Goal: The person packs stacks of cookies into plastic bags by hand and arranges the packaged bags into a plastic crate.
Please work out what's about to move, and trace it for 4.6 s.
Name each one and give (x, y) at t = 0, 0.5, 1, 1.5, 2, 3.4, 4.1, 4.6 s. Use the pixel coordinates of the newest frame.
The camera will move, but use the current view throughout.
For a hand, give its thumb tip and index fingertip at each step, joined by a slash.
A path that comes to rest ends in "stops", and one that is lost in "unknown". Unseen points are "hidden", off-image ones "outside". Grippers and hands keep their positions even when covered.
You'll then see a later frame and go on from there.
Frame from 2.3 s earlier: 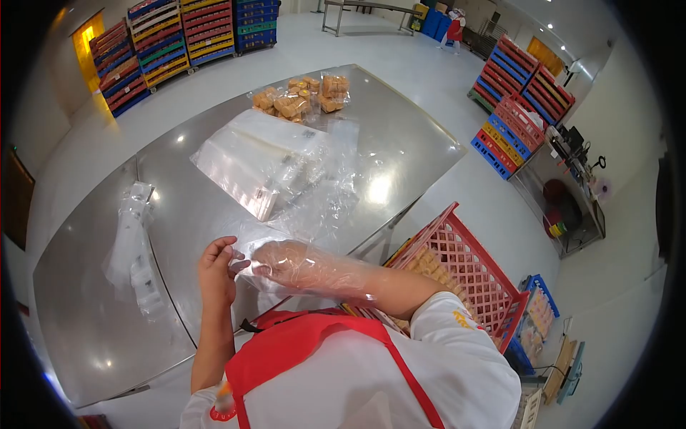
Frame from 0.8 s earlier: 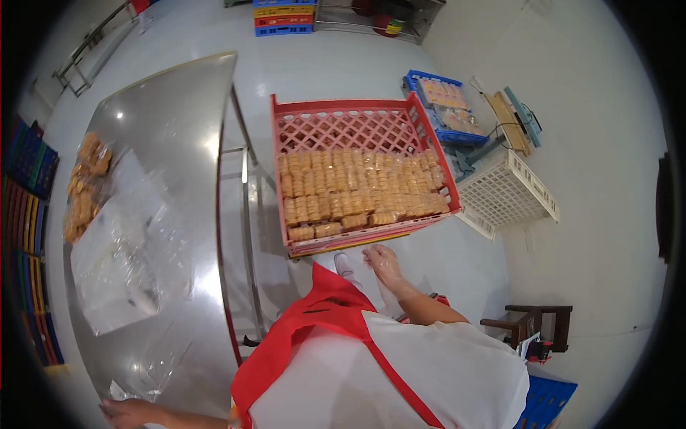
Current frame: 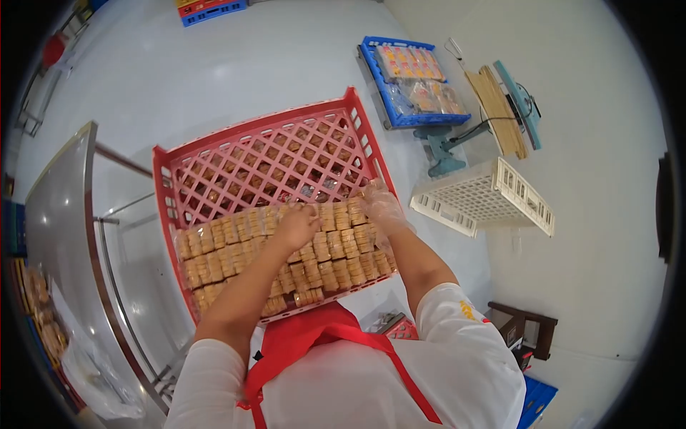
clear pack of round cookies: hidden hidden hidden hidden hidden (126, 306) outside outside
clear pack of round cookies: hidden hidden hidden hidden hidden (140, 289) outside outside
clear pack of round cookies: hidden hidden hidden hidden hidden (169, 273) outside outside
clear pack of round cookies: hidden hidden hidden hidden hidden (164, 308) outside outside
clear pack of round cookies: hidden hidden hidden hidden hidden (180, 294) outside outside
clear pack of round cookies: hidden hidden hidden hidden hidden (214, 245) outside outside
left hand: (319, 221)/(310, 216) (346, 214)/(324, 206) (341, 210)/(334, 207) (339, 210)/(332, 207) (341, 213)/(325, 199) (184, 334)/(173, 332) outside outside
right hand: (362, 202)/(370, 187) (361, 203)/(362, 190) (360, 198)/(364, 182) (354, 199)/(363, 180) (359, 196)/(369, 179) (222, 307)/(236, 318) outside outside

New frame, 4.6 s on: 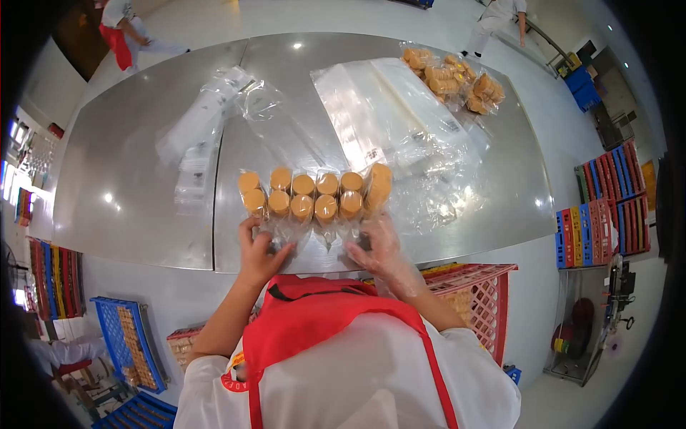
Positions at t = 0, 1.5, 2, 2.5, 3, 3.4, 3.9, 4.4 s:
clear pack of round cookies: (252, 193) (201, 164) (161, 164) (145, 141) (183, 118) (239, 120) (237, 180) (224, 186)
clear pack of round cookies: (280, 193) (233, 144) (192, 144) (173, 111) (209, 82) (272, 92) (256, 170) (254, 180)
clear pack of round cookies: (302, 197) (270, 157) (236, 156) (221, 130) (250, 120) (309, 166) (278, 184) (237, 193)
clear pack of round cookies: (327, 197) (312, 159) (308, 151) (313, 121) (394, 120) (473, 161) (325, 180) (297, 183)
clear pack of round cookies: (350, 194) (353, 161) (364, 171) (390, 149) (473, 165) (532, 229) (341, 187) (279, 194)
clear pack of round cookies: (377, 189) (384, 202) (414, 222) (447, 212) (497, 222) (525, 249) (380, 208) (352, 195)
left hand: (288, 243)/(272, 232) (221, 208)/(198, 136) (193, 228)/(146, 123) (187, 206)/(149, 108) (205, 206)/(154, 74) (241, 232)/(154, 76) (252, 220)/(218, 160) (257, 214)/(234, 198)
right hand: (355, 236)/(365, 230) (421, 211)/(413, 142) (481, 244)/(454, 120) (522, 266)/(478, 103) (560, 253)/(524, 126) (570, 266)/(545, 164) (412, 201)/(397, 166) (371, 193)/(371, 179)

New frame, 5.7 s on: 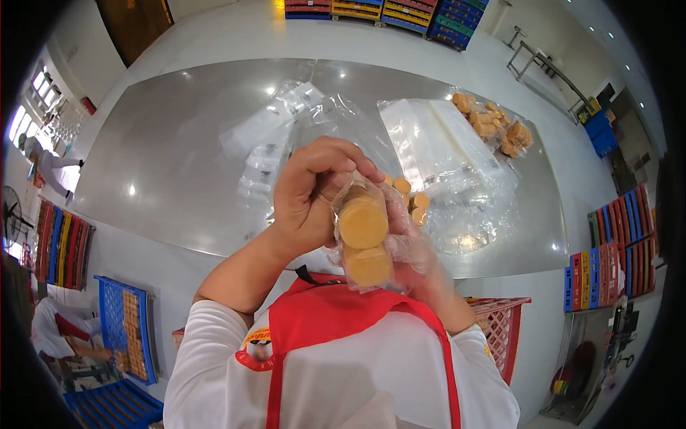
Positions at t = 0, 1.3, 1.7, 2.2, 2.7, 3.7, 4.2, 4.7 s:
clear pack of round cookies: (363, 236) (304, 190) stops
clear pack of round cookies: hidden (368, 244) (378, 244) (391, 238) (396, 211) (394, 198) (442, 250) (499, 287)
left hand: (343, 173)/(350, 166) (330, 262)/(364, 264) (347, 269)/(366, 264) (360, 250)/(366, 216) (375, 194)/(376, 155) (391, 206)/(383, 148) (416, 276)/(423, 267) (455, 307)/(474, 304)
right hand: (388, 240)/(365, 176) (385, 248)/(375, 182) (392, 247)/(387, 184) (411, 240)/(412, 169) (425, 246)/(451, 177) (407, 220)/(407, 181) (470, 236)/(459, 213) (527, 295)/(514, 253)

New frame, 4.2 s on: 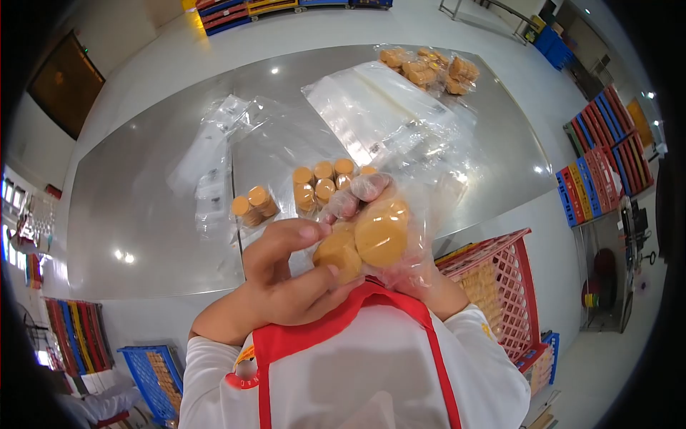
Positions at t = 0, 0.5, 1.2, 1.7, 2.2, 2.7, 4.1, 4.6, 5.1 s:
clear pack of round cookies: (364, 240) (450, 263) (518, 316) (512, 317) (509, 315) (508, 320) (503, 306) (506, 311) (377, 243)
left hand: (353, 272)/(335, 272) (411, 292)/(420, 294) (482, 323)/(517, 336) (474, 323)/(512, 333) (468, 321)/(504, 333) (472, 325)/(493, 338) (469, 318)/(488, 333) (463, 317)/(493, 329) (374, 218)/(379, 198)
right hand: (393, 214)/(375, 190) (493, 263)/(465, 214) (554, 304)/(537, 291) (531, 329)/(535, 288) (524, 331)/(530, 287) (522, 326)/(526, 293) (534, 286)/(515, 278) (527, 300)/(520, 274) (400, 214)/(386, 206)

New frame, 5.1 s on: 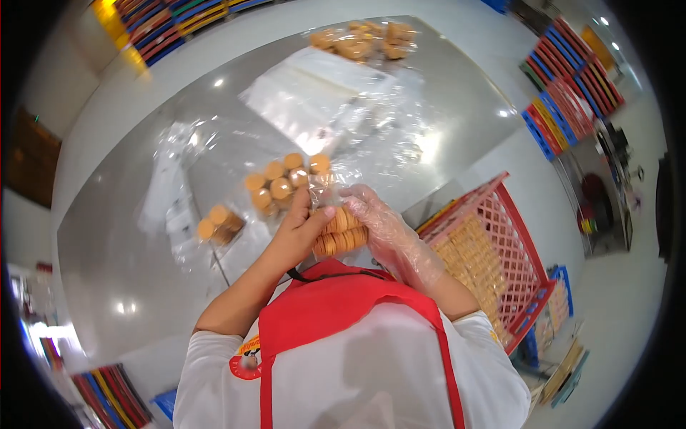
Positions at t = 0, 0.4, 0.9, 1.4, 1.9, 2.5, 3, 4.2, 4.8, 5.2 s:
clear pack of round cookies: (339, 231) (260, 252) (251, 247) (271, 253) (286, 266) (310, 191) (383, 156) (321, 100) (313, 142) (292, 115)
long clear plastic bag: (236, 148) (236, 148) (236, 148) (236, 148) (236, 148) (236, 148) (237, 148) (252, 128) (247, 103) (223, 87)
left hand: (328, 207)/(329, 185) (257, 230)/(256, 232) (248, 237)/(252, 228) (270, 244)/(268, 239) (281, 277)/(288, 262) (277, 169)/(279, 166) (282, 143)/(280, 133) (251, 147)/(258, 89) (274, 148)/(301, 91) (332, 178)/(340, 144)
right hand: (352, 197)/(340, 191) (277, 214)/(276, 218) (270, 214)/(273, 216) (291, 225)/(287, 229) (316, 250)/(302, 249) (321, 229)/(316, 165) (398, 173)/(383, 147) (278, 190)/(298, 68) (305, 167)/(298, 104) (306, 116)/(291, 93)

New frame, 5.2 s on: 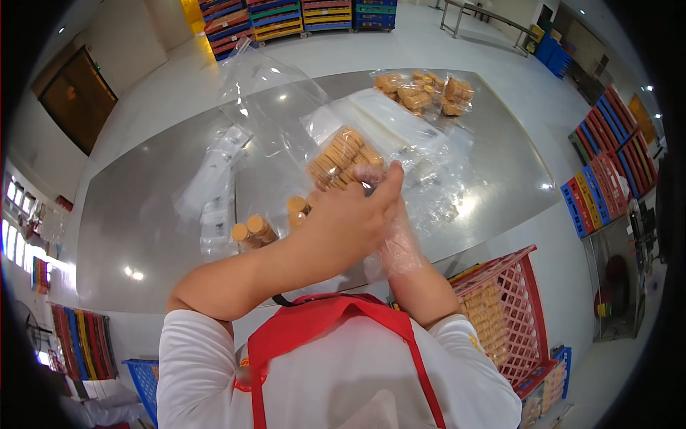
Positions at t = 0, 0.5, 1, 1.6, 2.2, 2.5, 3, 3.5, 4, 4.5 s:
clear pack of round cookies: (253, 233) (253, 233) (253, 233) (253, 233) (208, 258) (187, 267) (187, 267) (187, 267) (200, 263) (149, 290)
clear pack of round cookies: (345, 163) (316, 147) (186, 187) (176, 189) (172, 249) (201, 243) (205, 233) stops
long clear plastic bag: (289, 113) (321, 139) (264, 176) (250, 191) (239, 247) (250, 253) (240, 243) (247, 245) (257, 244) (182, 257)
left hand: (367, 221)/(381, 194) (279, 129)/(253, 104) (243, 195)/(264, 165) (283, 258)/(282, 241) (202, 250)/(202, 240) (230, 262)/(214, 241) (281, 296)/(284, 285) (288, 293)/(290, 281) (217, 266)/(197, 243) (149, 284)/(189, 238)
right hand: (357, 163)/(349, 137) (312, 167)/(328, 116) (238, 173)/(218, 147) (234, 170)/(207, 156) (234, 241)/(209, 226) (242, 250)/(225, 238) (241, 236)/(227, 223) (249, 242)/(254, 235) (291, 278)/(285, 274) (260, 272)/(260, 248)

